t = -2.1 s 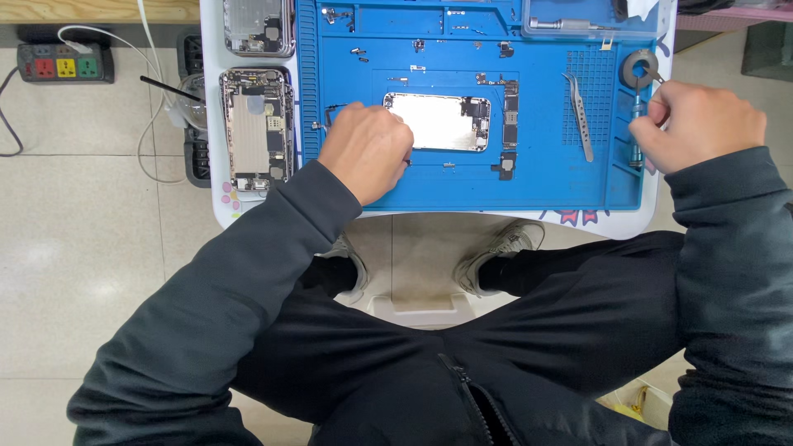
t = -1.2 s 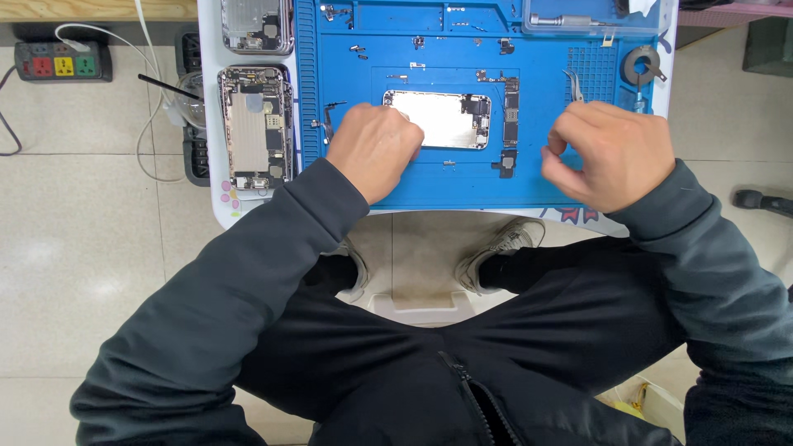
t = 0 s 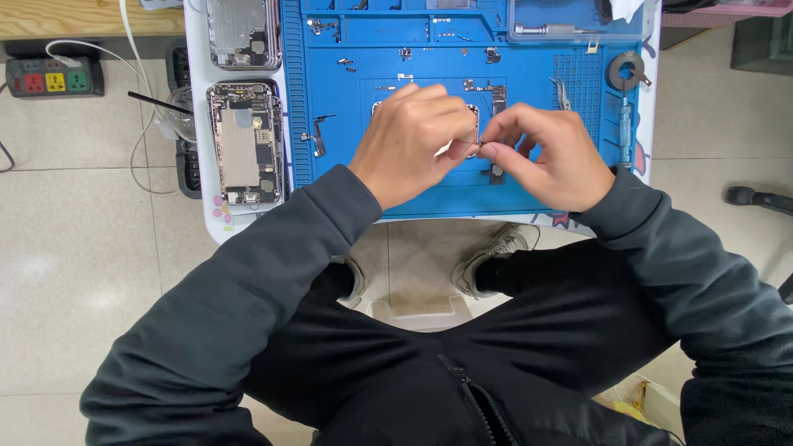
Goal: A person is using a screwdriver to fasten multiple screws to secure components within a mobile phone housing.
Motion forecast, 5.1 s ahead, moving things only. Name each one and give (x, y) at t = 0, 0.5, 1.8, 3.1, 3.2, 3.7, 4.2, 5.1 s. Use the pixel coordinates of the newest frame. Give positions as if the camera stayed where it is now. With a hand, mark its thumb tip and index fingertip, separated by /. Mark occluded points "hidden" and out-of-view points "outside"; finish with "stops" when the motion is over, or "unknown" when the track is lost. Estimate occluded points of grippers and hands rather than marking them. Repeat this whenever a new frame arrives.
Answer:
small metal bracket: (476, 146) (472, 135) (464, 143) (462, 139) (462, 138) hidden hidden hidden
left hand: (461, 131)/(450, 154) (435, 165)/(435, 153) (436, 166)/(440, 156) (437, 158)/(457, 146) (437, 164)/(457, 145) (438, 165)/(457, 146) (439, 181)/(458, 144) (445, 174)/(453, 143)
right hand: (485, 148)/(486, 143) (485, 132)/(482, 139) (471, 135)/(471, 140) (466, 134)/(467, 127) (466, 133)/(465, 126) (475, 118)/(477, 111) (462, 128)/(470, 121) (459, 127)/(476, 130)

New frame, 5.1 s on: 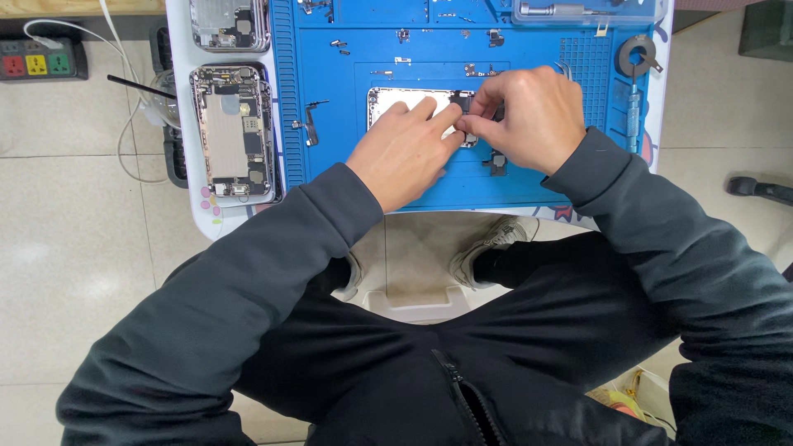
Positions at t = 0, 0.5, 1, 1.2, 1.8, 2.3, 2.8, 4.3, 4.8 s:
blue precision screwdriver: (633, 116) (633, 116) (633, 116) (633, 116) (632, 120) (632, 121) (637, 123) (593, 99) (584, 96)
left hand: (444, 166)/(453, 133) (433, 149)/(453, 138) (431, 149)/(449, 139) (436, 146)/(449, 138) (435, 147)/(447, 140) (436, 146)/(450, 134) (404, 133)/(404, 144) (396, 149)/(388, 173) (408, 134)/(414, 146)
right hand: (459, 116)/(477, 120) (472, 115)/(478, 107) (464, 113)/(474, 110) (464, 114)/(476, 110) (550, 76)/(566, 55) (624, 97)/(660, 102) (631, 109)/(655, 116) (590, 81)/(608, 87) (578, 80)/(589, 77)

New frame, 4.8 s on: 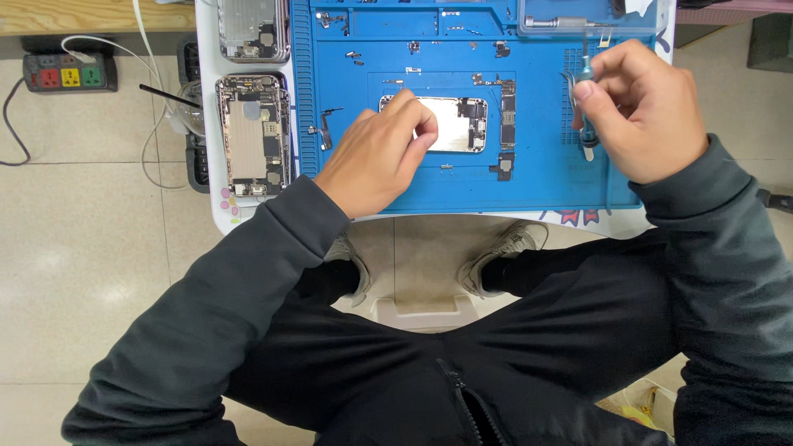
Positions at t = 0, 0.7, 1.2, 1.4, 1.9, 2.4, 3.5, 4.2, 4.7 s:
blue precision screwdriver: (586, 99) (639, 111) (620, 119) (619, 126) (613, 130) (612, 129) (613, 126) (582, 89) (513, 105)
left hand: (417, 135)/(423, 147) (491, 122)/(515, 130) (500, 131)/(527, 133) (500, 132)/(523, 133) (501, 134)/(524, 135) (500, 134)/(524, 135) (499, 133)/(522, 132) (463, 171)/(461, 140) (467, 183)/(464, 138)
right hand: (581, 84)/(592, 82) (599, 108)/(616, 99) (615, 110)/(594, 111) (573, 123)/(577, 120) (565, 132)/(570, 124) (564, 128)/(572, 122) (565, 125)/(573, 120) (541, 89)/(540, 92) (486, 110)/(491, 109)

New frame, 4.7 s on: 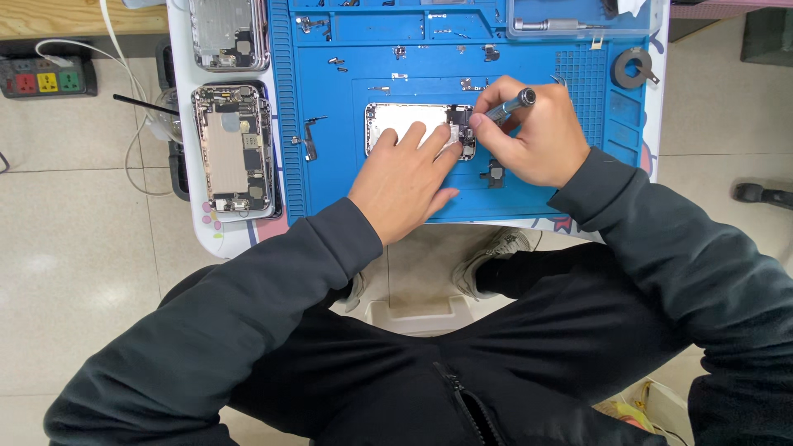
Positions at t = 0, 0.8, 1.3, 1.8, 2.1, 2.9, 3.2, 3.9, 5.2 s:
left hand: (455, 191)/(451, 145) (452, 185)/(452, 141) (450, 188)/(452, 142) (450, 191)/(451, 143) (449, 192)/(453, 143) (449, 190)/(452, 142) (450, 194)/(449, 143) (455, 197)/(454, 146) (440, 171)/(444, 158)
right hand: (473, 117)/(478, 116) (473, 125)/(475, 118) (471, 126)/(473, 123) (462, 129)/(467, 129) (460, 136)/(461, 128) (477, 110)/(476, 97) (466, 111)/(469, 99) (464, 106)/(460, 97) (468, 106)/(464, 102)

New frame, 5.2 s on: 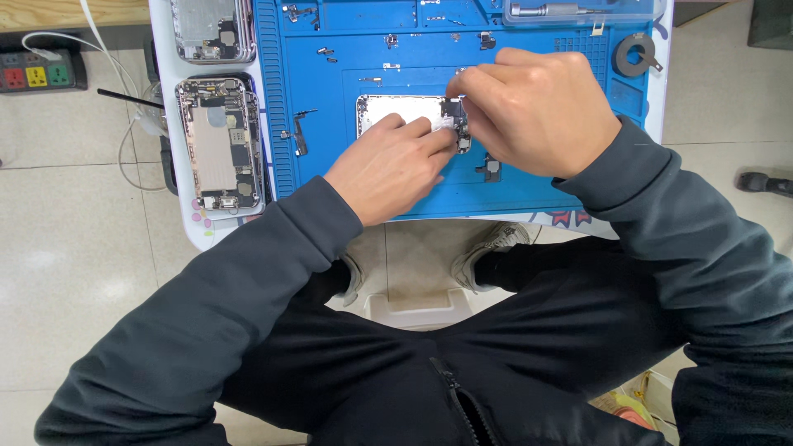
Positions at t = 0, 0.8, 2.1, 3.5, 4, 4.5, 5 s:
right hand: (464, 97)/(460, 93) (458, 99)/(460, 91) (458, 100)/(466, 92) (465, 96)/(466, 99) (471, 101)/(482, 122) stops

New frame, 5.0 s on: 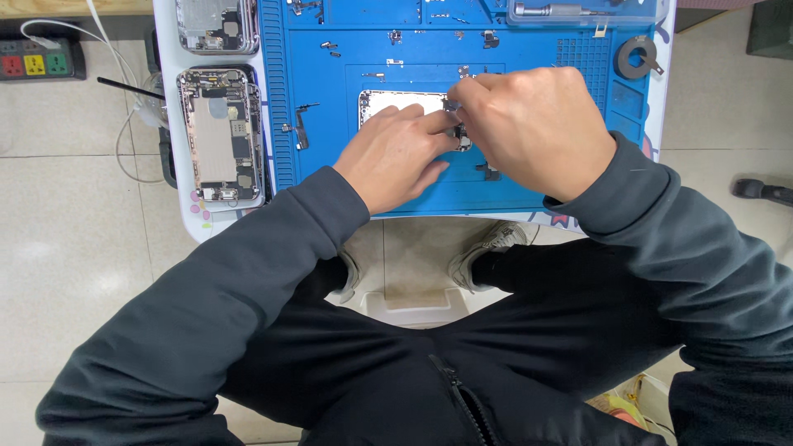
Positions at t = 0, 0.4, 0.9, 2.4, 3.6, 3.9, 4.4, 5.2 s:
blue precision screwdriver: hidden hidden hidden (491, 107) (544, 134) (530, 134) (512, 136) (490, 130)
right hand: (478, 99)/(491, 120) (467, 101)/(474, 111) (467, 95)/(476, 102) (467, 108)/(473, 79) (520, 130)/(526, 105) (507, 131)/(512, 130) (493, 131)/(490, 128) (461, 130)/(471, 135)

